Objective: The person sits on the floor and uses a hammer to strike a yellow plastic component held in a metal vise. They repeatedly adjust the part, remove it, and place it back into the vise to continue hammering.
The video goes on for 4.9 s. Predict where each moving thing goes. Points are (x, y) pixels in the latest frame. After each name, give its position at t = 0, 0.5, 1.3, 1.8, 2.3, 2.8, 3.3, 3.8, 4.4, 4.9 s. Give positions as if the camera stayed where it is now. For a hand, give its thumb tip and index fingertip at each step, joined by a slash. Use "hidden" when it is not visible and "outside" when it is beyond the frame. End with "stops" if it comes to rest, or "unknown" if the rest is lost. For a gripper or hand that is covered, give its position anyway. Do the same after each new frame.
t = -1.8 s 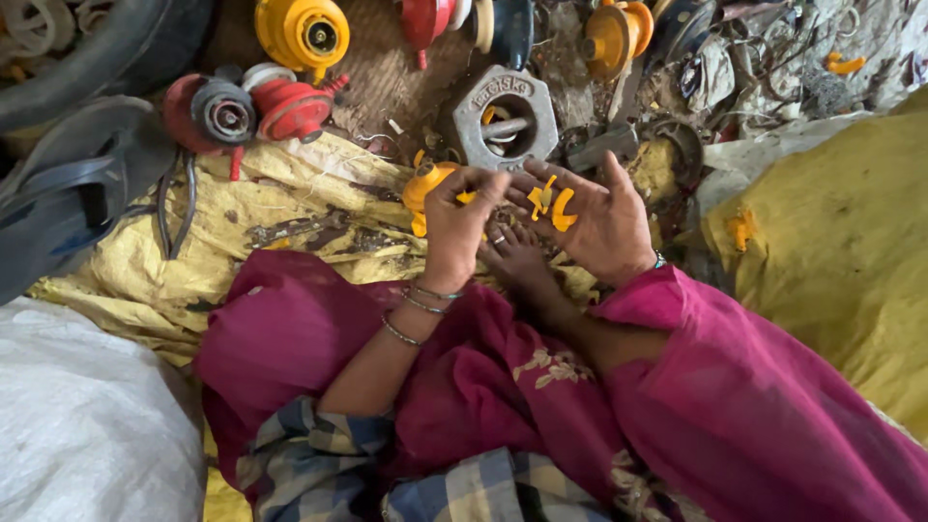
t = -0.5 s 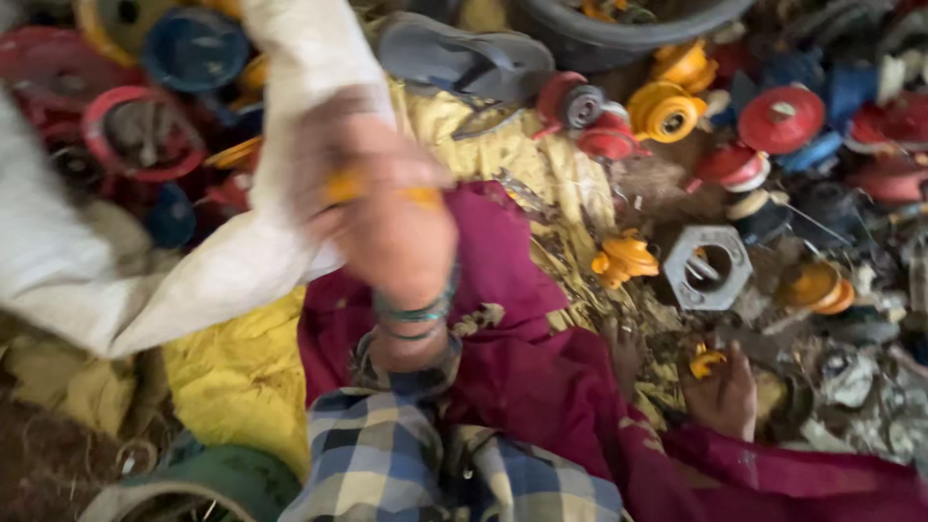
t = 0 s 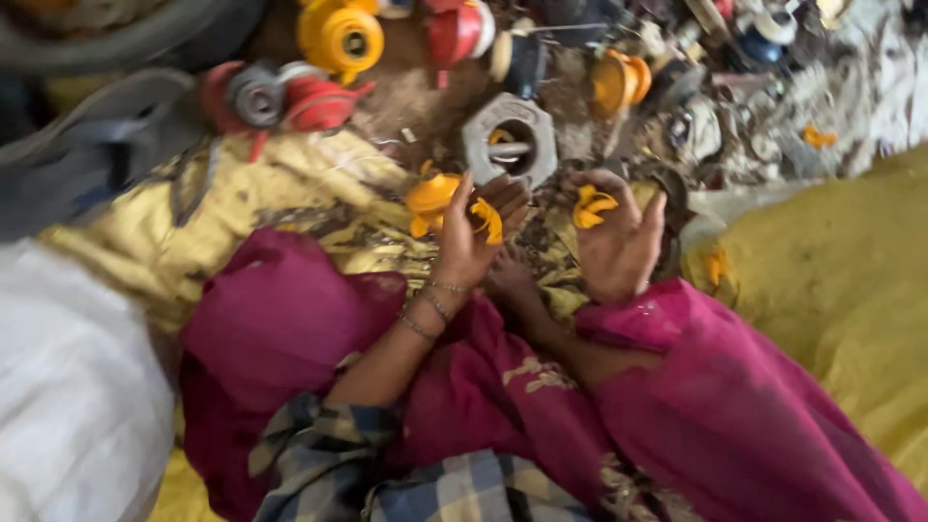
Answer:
broken yellow plastic fragments: (592, 206) (496, 228) hidden hidden hidden hidden hidden hidden hidden hidden
handful of small rings and plastic bits: (501, 142) (501, 142) (501, 142) (501, 142) (501, 142) (501, 142) (501, 142) (479, 160) (454, 181) (447, 185)
left hand: (466, 176)/(502, 181) (488, 197)/(503, 206) unknown
right hand: (668, 194)/(596, 177) (612, 220)/(556, 194) (592, 217)/(563, 209) (593, 230)/(568, 222) (551, 230)/(544, 222) (499, 149)/(511, 152) (522, 151)/(528, 149) (523, 147)/(520, 143) (517, 160)/(528, 153) (526, 174)/(530, 172)

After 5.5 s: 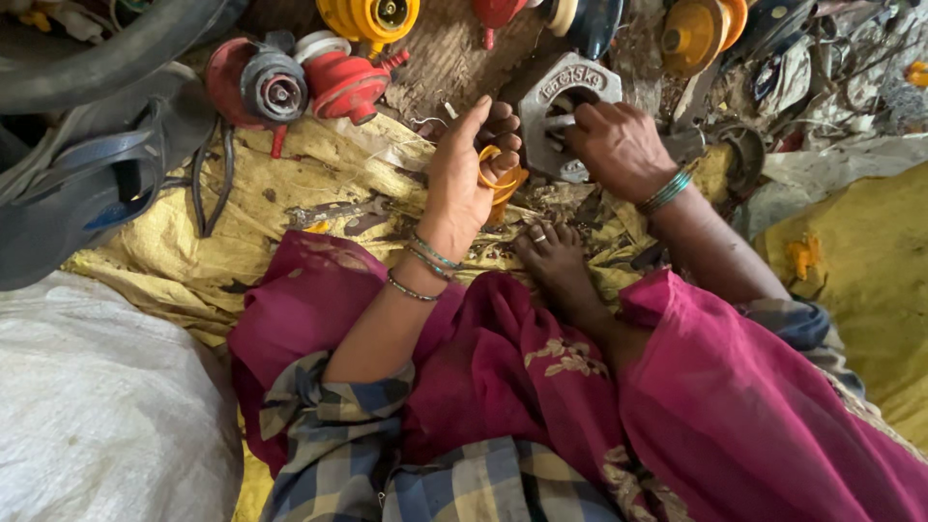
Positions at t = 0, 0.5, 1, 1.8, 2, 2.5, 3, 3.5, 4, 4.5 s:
left hand: (480, 103)/(500, 112) (486, 108)/(505, 117) (501, 111)/(523, 126) (491, 105)/(507, 124) (491, 105)/(508, 124) (493, 106)/(508, 124) (487, 108)/(503, 120) (494, 108)/(516, 113) (491, 106)/(505, 121) (493, 105)/(508, 120)
right hand: (579, 137)/(576, 135) (580, 166)/(583, 146) (594, 121)/(590, 116) (601, 111)/(583, 103) (603, 111)/(581, 100) (596, 104)/(587, 96) (590, 107)/(568, 92) (615, 84)/(630, 77) (567, 159)/(564, 139) (590, 155)/(568, 133)

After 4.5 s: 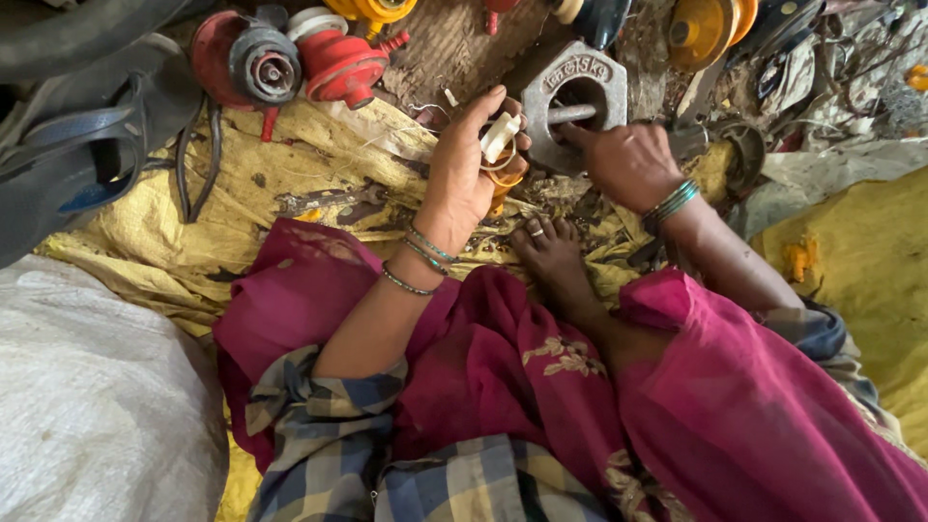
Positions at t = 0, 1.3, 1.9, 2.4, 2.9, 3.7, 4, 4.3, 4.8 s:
handful of small rings and plastic bits: (499, 142) (496, 140) (499, 142) (474, 130) (479, 129) (492, 136) (494, 132) (473, 121) (430, 103)
left hand: (494, 94)/(509, 109) (491, 93)/(504, 107) (498, 97)/(513, 108) (469, 75)/(481, 102) (474, 76)/(487, 101) (492, 88)/(509, 106) (488, 84)/(506, 103) (463, 75)/(480, 91) (413, 54)/(431, 74)
right hand: (590, 149)/(568, 126) (568, 154)/(562, 132) (592, 119)/(594, 98) (599, 114)/(603, 112) (573, 143)/(581, 146) (605, 120)/(615, 113) (589, 150)/(593, 139) (538, 202)/(533, 174) (581, 88)/(569, 77)

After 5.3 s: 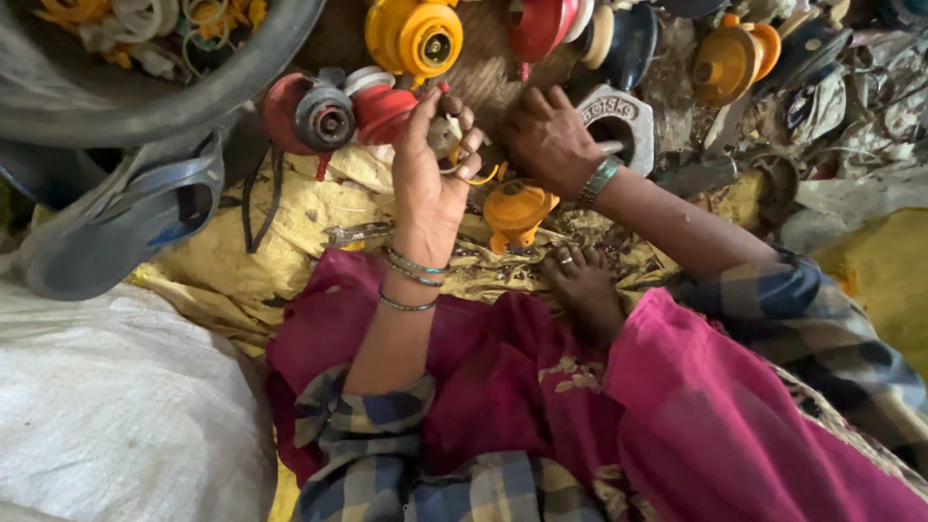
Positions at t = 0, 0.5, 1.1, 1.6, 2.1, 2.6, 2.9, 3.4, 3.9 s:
yellow plastic gas regulator: (518, 210) (518, 210) (518, 210) (518, 210) (518, 210) (518, 210) (522, 197) (542, 171) (572, 217)
handful of small rings and plastic bits: (450, 141) (452, 140) (479, 149) hidden hidden hidden hidden hidden hidden
left hand: (429, 96)/(444, 101) (432, 95)/(448, 99) (468, 98)/(480, 118) (553, 138)/(530, 173) (501, 203)/(472, 197) (518, 142)/(480, 118) (534, 211)/(509, 168) (517, 129)/(524, 131) (522, 155)/(579, 176)
right hand: (524, 169)/(502, 132) (532, 150)/(518, 125) (591, 171)/(584, 154) (587, 274)/(573, 253) (585, 286)/(567, 258) (594, 299)/(563, 269) (606, 307)/(573, 273) (596, 311)/(569, 272) (630, 277)/(614, 219)

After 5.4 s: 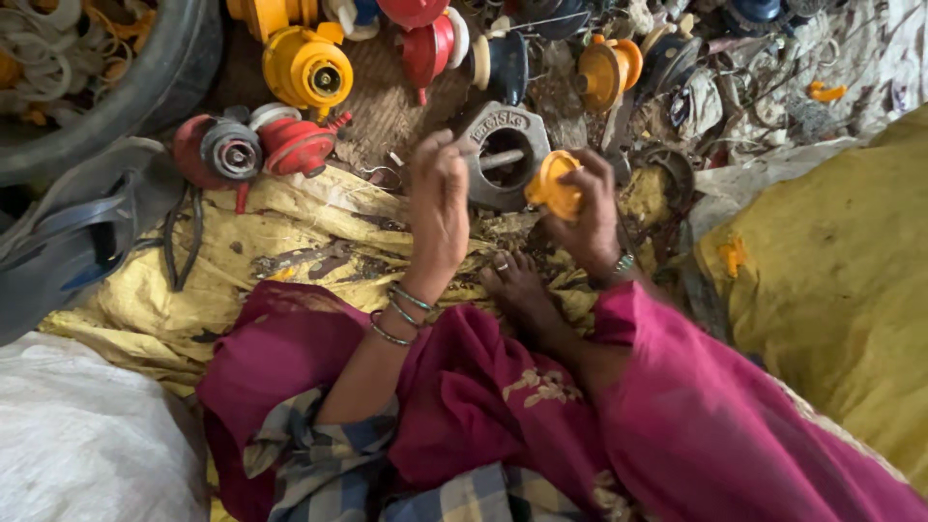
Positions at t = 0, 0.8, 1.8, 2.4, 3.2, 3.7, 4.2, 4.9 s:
yellow plastic gas regulator: (557, 184) (440, 161) (508, 199) (521, 195) stops
hammer with wooden handle: (597, 176) (597, 176) (588, 176) (611, 186) (714, 237) (910, 245) (918, 197) (919, 280)
left hand: (460, 159)/(471, 149) (419, 166)/(414, 168) (478, 183)/(471, 196) (494, 184)/(485, 190) (499, 178)/(489, 184) stops
right hand: (542, 201)/(567, 169) (568, 241)/(570, 206) (486, 290)/(481, 273) stops

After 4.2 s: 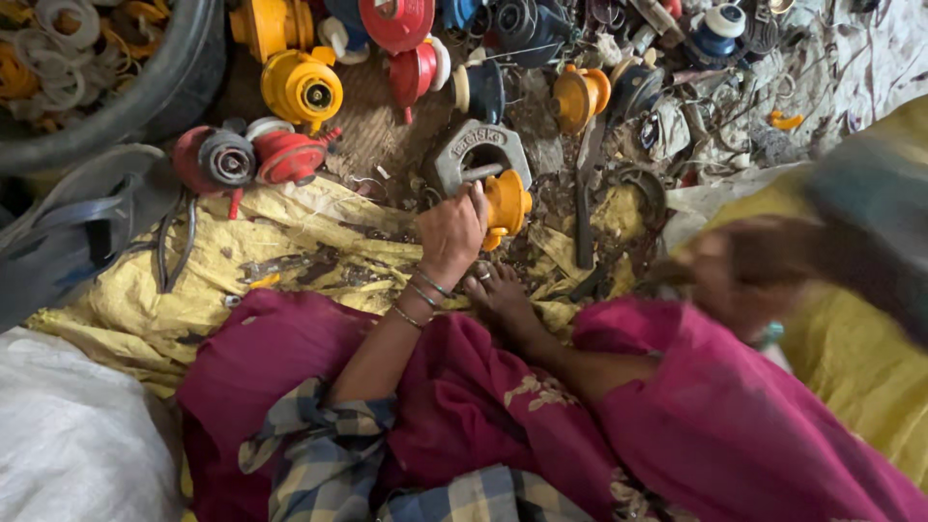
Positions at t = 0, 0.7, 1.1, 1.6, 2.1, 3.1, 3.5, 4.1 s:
hammer with wooden handle: (870, 210) (877, 288) (669, 176) (580, 193) (596, 214) (620, 191) (625, 196) (581, 223)
left hand: (481, 188)/(472, 200) (482, 187)/(476, 203) (470, 178)/(463, 202) (486, 183)/(476, 201) (483, 181)/(474, 207) (483, 184)/(471, 192) (497, 205)/(471, 196) (492, 222)/(469, 201)
right hand: (474, 307)/(469, 282) (473, 306)/(470, 283) (474, 301)/(472, 282) (475, 300)/(471, 279) (532, 272)/(544, 243) (477, 301)/(472, 283) stops

